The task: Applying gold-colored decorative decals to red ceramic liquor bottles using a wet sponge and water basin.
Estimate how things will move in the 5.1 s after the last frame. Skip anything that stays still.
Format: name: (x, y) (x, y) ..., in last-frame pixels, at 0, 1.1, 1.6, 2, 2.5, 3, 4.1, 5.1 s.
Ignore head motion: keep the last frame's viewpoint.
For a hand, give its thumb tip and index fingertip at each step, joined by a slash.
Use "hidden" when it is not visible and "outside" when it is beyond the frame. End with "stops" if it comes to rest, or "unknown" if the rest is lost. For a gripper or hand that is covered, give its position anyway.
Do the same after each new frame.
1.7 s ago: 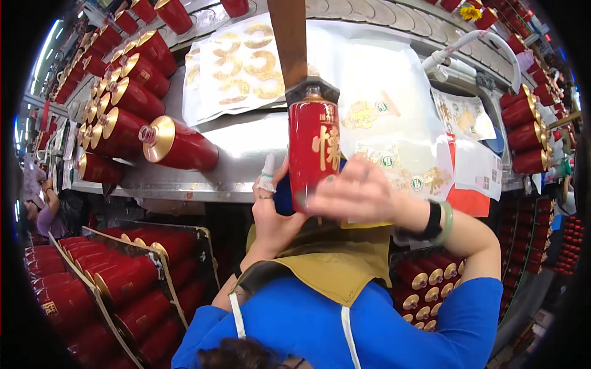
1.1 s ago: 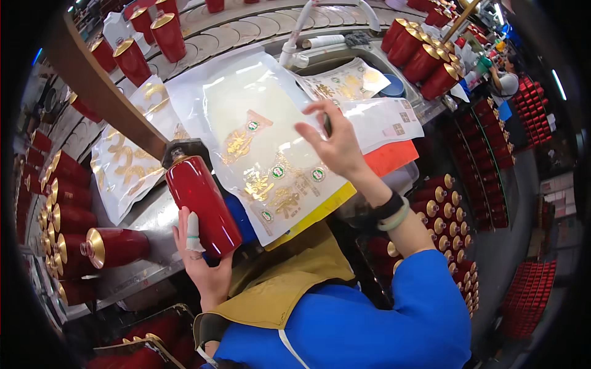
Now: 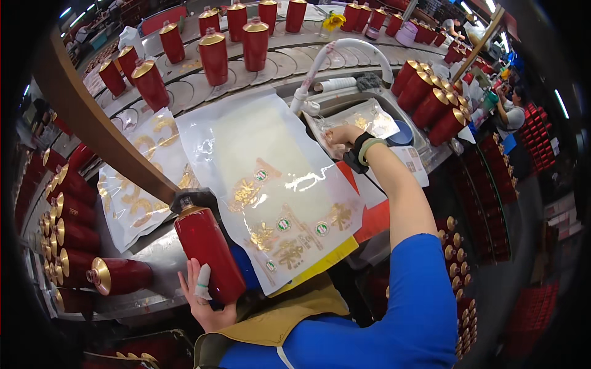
small paper sheet of gold decals: (360, 123) (349, 133) (336, 128) (328, 126) (336, 130) (336, 130) hidden hidden
blue plastic bowl: (401, 133) (401, 133) (401, 133) (401, 133) (390, 125) (359, 128) (318, 131) (318, 131)
left hand: (232, 290)/(205, 267) (233, 292)/(210, 269) (233, 291)/(209, 267) (234, 291)/(211, 268) (233, 290)/(209, 266) (232, 290)/(210, 266) (241, 285)/(218, 261) (246, 287)/(196, 255)
right hand: (328, 145)/(326, 143) (381, 118)/(386, 116) (345, 134)/(347, 120) (340, 153)/(336, 143) (384, 145)/(390, 135) (362, 138)/(361, 138) (364, 139)/(368, 135) (271, 199)/(274, 197)

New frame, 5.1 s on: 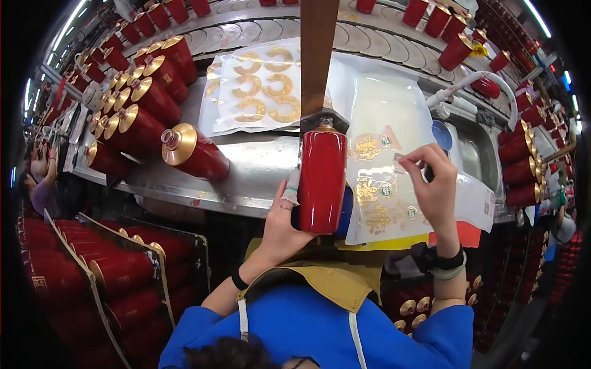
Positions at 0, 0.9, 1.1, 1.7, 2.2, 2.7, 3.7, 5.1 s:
small dark scraper: (428, 172) (377, 150) (371, 156) (385, 160) (398, 152) (401, 148) (364, 158) (366, 165)
left hand: (327, 229)/(299, 174) (330, 194)/(310, 165) (329, 192)/(310, 160) (319, 175)/(309, 152) (299, 152)/(285, 133) (275, 117)/(248, 78) (328, 194)/(303, 157) (327, 197)/(307, 162)
right hand: (406, 162)/(411, 161) (355, 145)/(360, 138) (350, 145)/(356, 140) (365, 148)/(365, 147) (378, 141)/(377, 142) (379, 136)/(377, 135) (330, 152)/(343, 135) (338, 158)/(347, 136)

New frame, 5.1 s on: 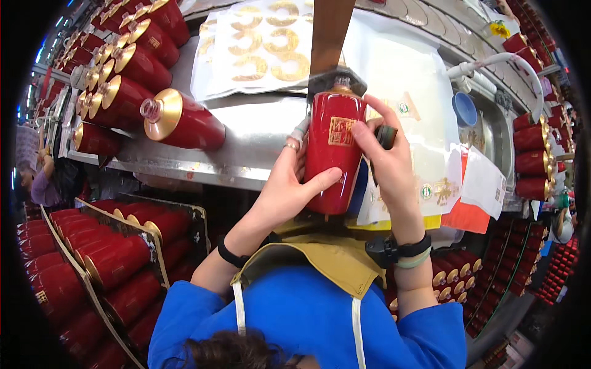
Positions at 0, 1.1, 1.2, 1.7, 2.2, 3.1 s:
small dark scraper: (386, 137) (384, 136) (383, 136) (383, 136) (383, 136) (347, 209)
right hand: (354, 126)/(364, 101) (348, 130)/(363, 101) (347, 130)/(362, 101) (347, 129)/(363, 100) (346, 129)/(362, 100) (350, 199)/(349, 181)

